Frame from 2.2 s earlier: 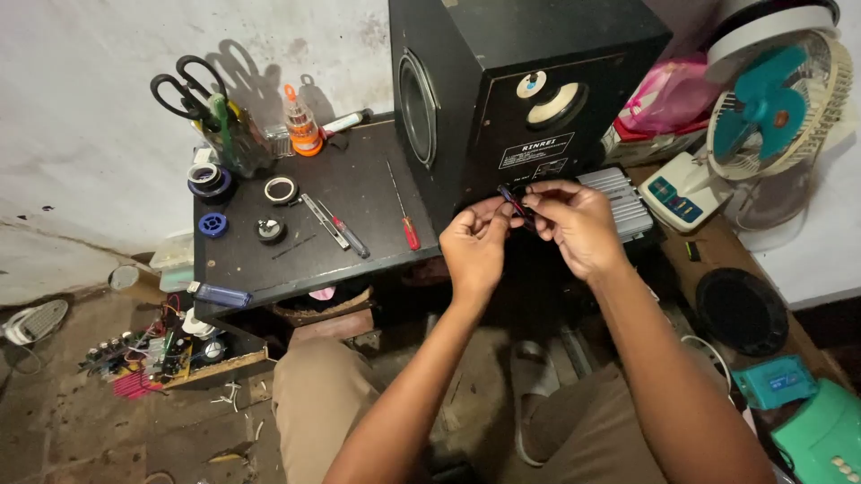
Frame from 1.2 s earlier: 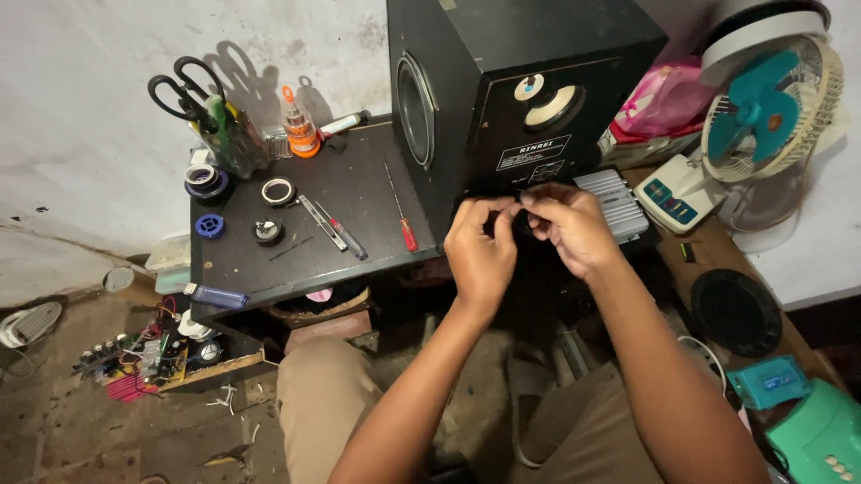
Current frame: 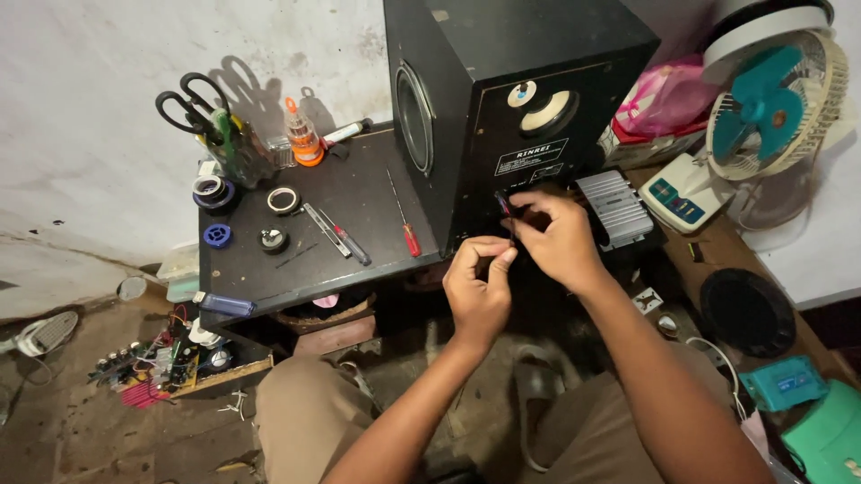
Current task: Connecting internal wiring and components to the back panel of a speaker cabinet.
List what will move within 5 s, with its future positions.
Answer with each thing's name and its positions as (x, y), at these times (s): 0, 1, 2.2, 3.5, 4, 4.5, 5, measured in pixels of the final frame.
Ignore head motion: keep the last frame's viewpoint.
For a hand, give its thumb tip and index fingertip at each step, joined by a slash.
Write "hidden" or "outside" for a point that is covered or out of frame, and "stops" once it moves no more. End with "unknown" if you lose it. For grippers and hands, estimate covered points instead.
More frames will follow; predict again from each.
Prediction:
left hand: (509, 245)/(505, 253) (509, 217)/(505, 208) (507, 212)/(506, 210) (507, 212)/(510, 209) (505, 212)/(511, 208) (511, 212)/(502, 210) (484, 220)/(489, 223)
right hand: (510, 219)/(509, 200) (524, 220)/(524, 213) (521, 211)/(519, 208) (520, 215)/(530, 207) (524, 205)/(530, 202) (519, 208)/(527, 201) (509, 221)/(510, 200)

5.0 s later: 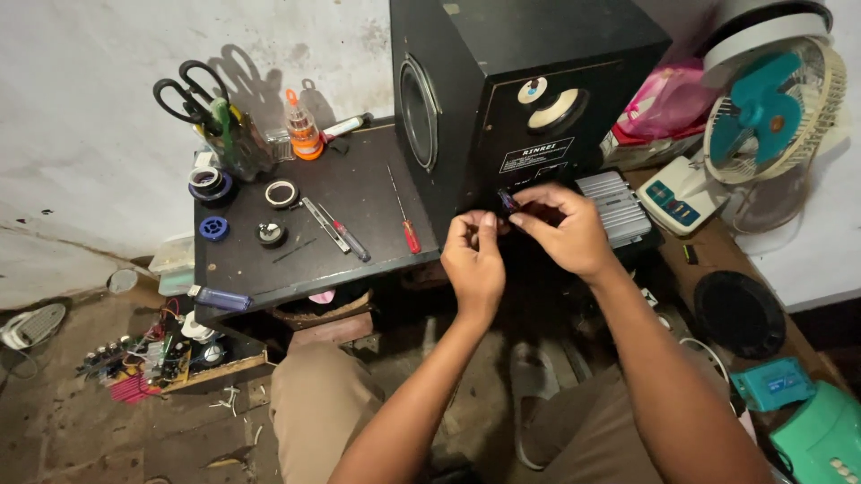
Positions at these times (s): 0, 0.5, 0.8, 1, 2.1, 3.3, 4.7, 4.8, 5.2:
left hand: (486, 217)/(491, 220) (481, 217)/(487, 222) (502, 211)/(498, 202) (505, 205)/(499, 200) (485, 211)/(487, 214) (493, 208)/(491, 211) (503, 211)/(503, 208) stops

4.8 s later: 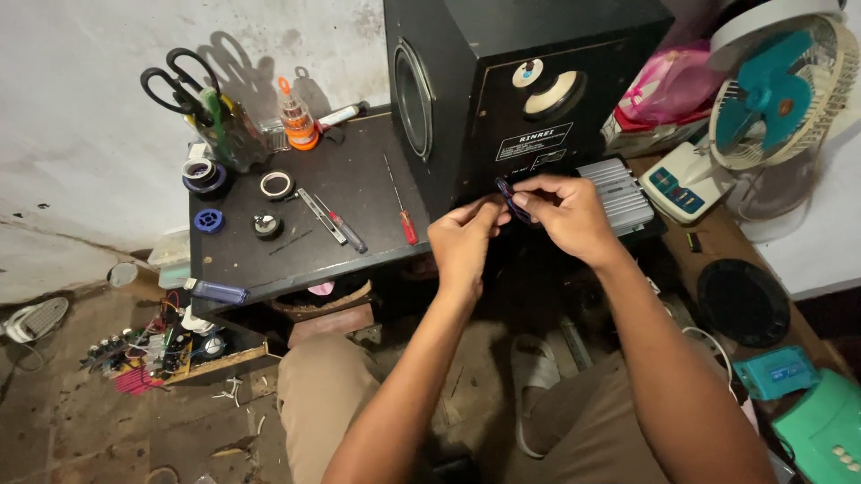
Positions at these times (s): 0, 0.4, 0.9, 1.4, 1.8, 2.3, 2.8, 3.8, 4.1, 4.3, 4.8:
left hand: (503, 200)/(501, 196) (506, 198)/(501, 192) (501, 201)/(499, 215) (498, 202)/(500, 222) (498, 200)/(502, 200) (497, 202)/(502, 200) (496, 201)/(503, 210) (500, 208)/(511, 210) (512, 203)/(522, 219) (510, 201)/(525, 219) (511, 204)/(513, 220)

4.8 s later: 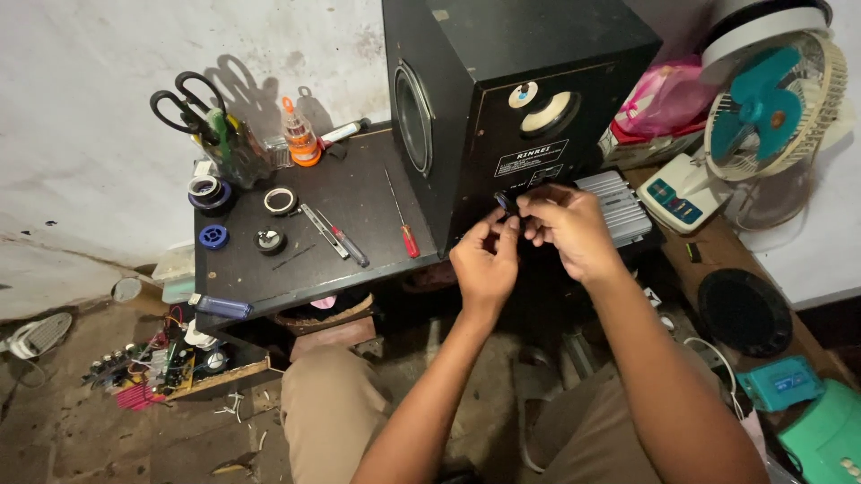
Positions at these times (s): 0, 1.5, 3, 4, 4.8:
left hand: (508, 218)/(511, 233) (503, 216)/(505, 216) (510, 224)/(507, 228) (500, 220)/(501, 218) (500, 218)/(502, 216)

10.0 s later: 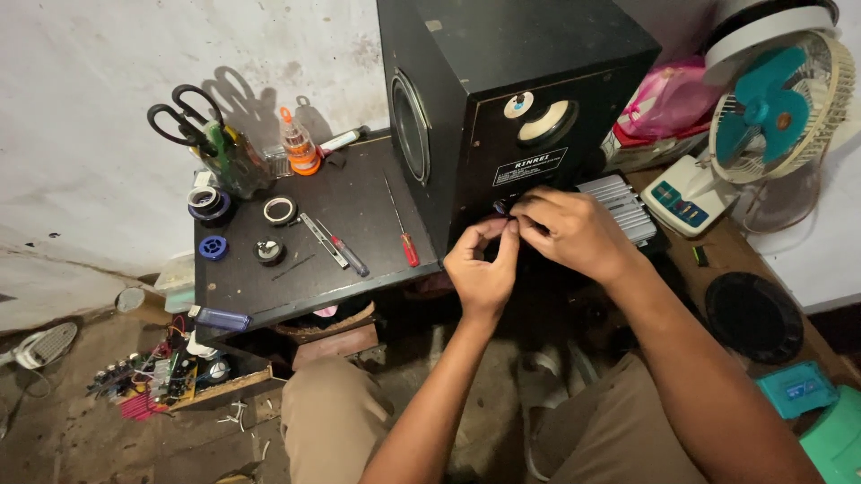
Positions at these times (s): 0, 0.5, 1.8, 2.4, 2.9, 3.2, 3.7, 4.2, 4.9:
right hand: (513, 217)/(522, 216) (517, 214)/(516, 214) (520, 215)/(511, 200) stops

